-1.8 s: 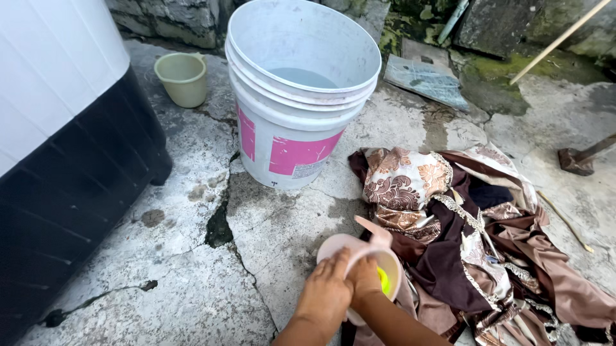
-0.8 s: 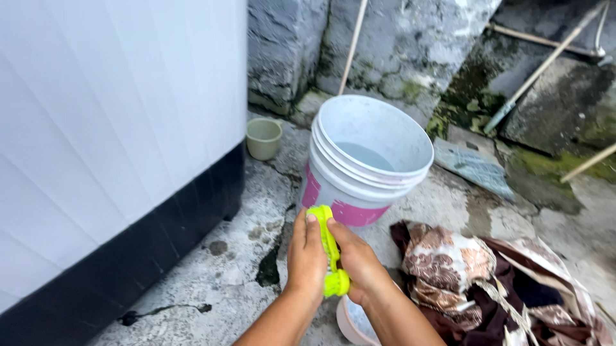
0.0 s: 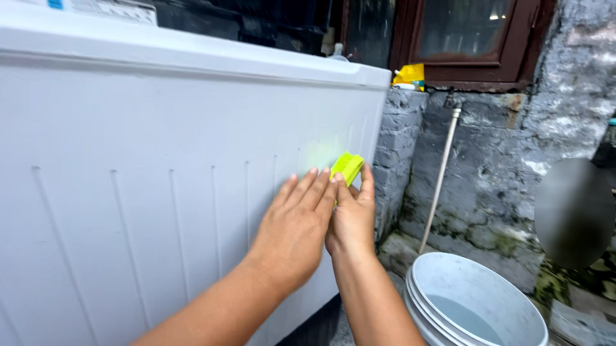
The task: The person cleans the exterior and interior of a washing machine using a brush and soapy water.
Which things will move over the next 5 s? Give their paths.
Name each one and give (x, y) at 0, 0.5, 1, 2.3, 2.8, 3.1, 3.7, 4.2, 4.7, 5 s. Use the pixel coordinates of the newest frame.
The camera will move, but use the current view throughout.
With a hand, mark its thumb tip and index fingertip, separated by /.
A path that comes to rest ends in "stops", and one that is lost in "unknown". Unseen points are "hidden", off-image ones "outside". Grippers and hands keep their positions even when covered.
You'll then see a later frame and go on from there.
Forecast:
neon green scrub brush: (344, 176) (319, 170) (325, 168) (330, 127) (271, 127) (311, 125) (278, 117) (275, 130) (276, 137) (274, 230)
left hand: (315, 219)/(332, 176) (259, 194)/(282, 143) (262, 185)/(282, 132) (251, 172)/(285, 109) (263, 168)/(268, 73) (246, 140)/(258, 72) (238, 141)/(256, 67) (238, 138)/(256, 70) (238, 138)/(261, 82) (257, 178)/(273, 102)
right hand: (340, 175)/(362, 160) (317, 159)/(348, 132) (322, 156)/(352, 130) (327, 123)/(347, 91) (265, 154)/(266, 109) (300, 124)/(317, 83) (269, 152)/(273, 108) (272, 169)/(270, 131) (285, 167)/(264, 140) (285, 239)/(265, 227)

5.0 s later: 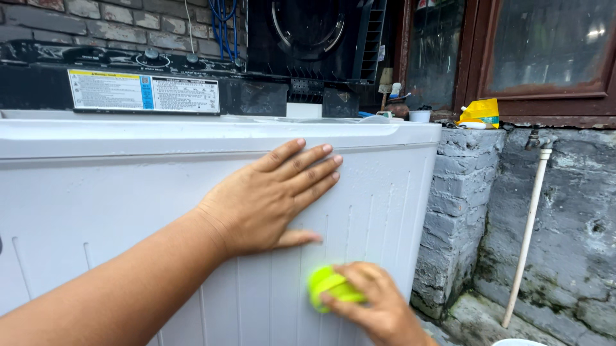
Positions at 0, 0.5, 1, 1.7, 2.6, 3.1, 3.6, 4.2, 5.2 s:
neon green scrub brush: (334, 290) (421, 185) (425, 200) (410, 215) (396, 315) (356, 337) (334, 326) (365, 338) outside
left hand: (321, 241)/(341, 167) (329, 255)/(349, 173) (328, 258)/(345, 178) (323, 256)/(350, 175) (319, 232)/(349, 180) (343, 247)/(364, 187) (350, 251)/(366, 191) (338, 331)/(367, 278) outside/(363, 292)
right hand: (344, 301)/(325, 287) (416, 180)/(439, 151) (423, 198)/(448, 170) (407, 211)/(433, 184) (395, 313)/(416, 290) outside/(354, 323) outside/(340, 320) outside/(380, 320) outside/(437, 340)

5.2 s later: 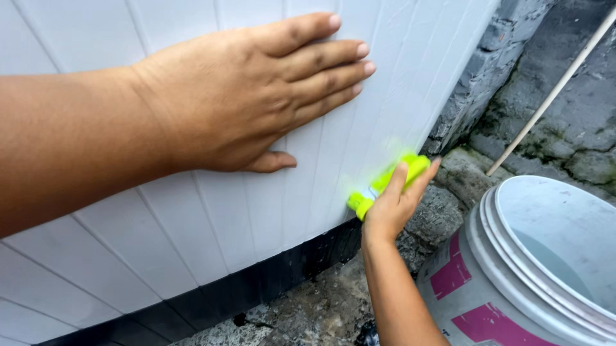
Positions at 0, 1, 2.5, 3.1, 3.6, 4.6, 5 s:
neon green scrub brush: (388, 185) (291, 273) (363, 239) (335, 231) (347, 226) (318, 272) (289, 225)
left hand: (288, 162)/(356, 79) (294, 151)/(365, 76) (335, 196)/(389, 139) (349, 196)/(393, 160) (336, 203)/(377, 176) (303, 234)/(342, 205) (262, 232)/(304, 195)
right hand: (404, 167)/(439, 159) (324, 257)/(337, 259) (385, 230)/(392, 233) (362, 216)/(385, 215) (370, 213)/(392, 213) (340, 265)/(349, 267) (300, 216)/(344, 201)

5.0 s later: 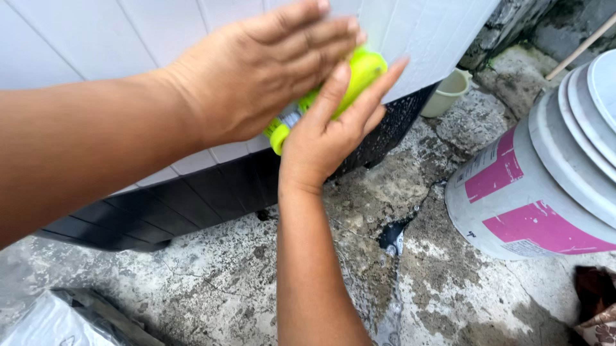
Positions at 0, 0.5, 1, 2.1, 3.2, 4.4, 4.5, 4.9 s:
neon green scrub brush: (325, 99) (345, 23) (268, 90) (241, 150) (160, 153) (170, 177) (177, 169) (177, 184)
left hand: (292, 104)/(351, 52) (256, 24)/outside (232, 81)/(247, 11) (207, 207)/(181, 158) (120, 203)/(123, 144) (108, 204)/(88, 139) (111, 210)/(106, 146) (130, 205)/(102, 149)
right hand: (343, 82)/(399, 71) outside (245, 91)/(281, 45) (248, 171)/(212, 183) (177, 178)/(124, 177) (197, 190)/(143, 200) (207, 183)/(154, 193) (195, 198)/(153, 207)

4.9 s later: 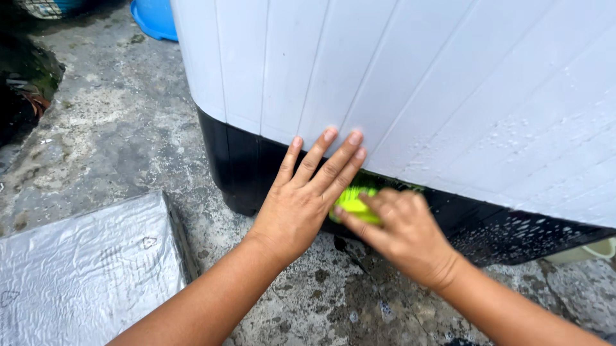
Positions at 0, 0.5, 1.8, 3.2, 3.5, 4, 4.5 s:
neon green scrub brush: (366, 207) (363, 207) (340, 193) (373, 215) (371, 242) (390, 244) (418, 241)
left hand: (321, 196)/(363, 151) (322, 198)/(364, 150) (299, 182)/(334, 135) (281, 182)/(318, 135) (289, 182)/(315, 135) (302, 186)/(318, 136) (306, 190)/(316, 138)
right hand: (364, 226)/(338, 211) (361, 227)/(336, 211) (331, 217)/(309, 196) (376, 233)/(349, 215) (367, 256)/(331, 242) (390, 256)/(360, 246) (415, 256)/(394, 245)

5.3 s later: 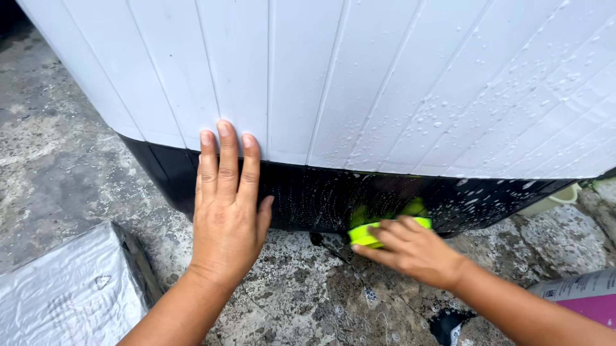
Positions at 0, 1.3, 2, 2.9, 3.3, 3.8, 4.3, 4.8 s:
neon green scrub brush: (388, 232) (294, 218) (281, 208) (249, 207) (258, 181) (222, 162) (163, 134) (141, 78)
left hand: (269, 200)/(249, 137) (242, 217)/(270, 169) (231, 211)/(256, 172) (158, 168)/(177, 117) (159, 164)/(171, 112) (96, 201)/(172, 107) outside/(74, 18) outside/(80, 12)
right hand: (394, 246)/(354, 243) (281, 245)/(259, 237) (256, 241)/(244, 228) (231, 238)/(213, 225) (221, 212)/(211, 198) (201, 206)/(186, 193) (185, 160)/(137, 139) (178, 116)/(123, 85)

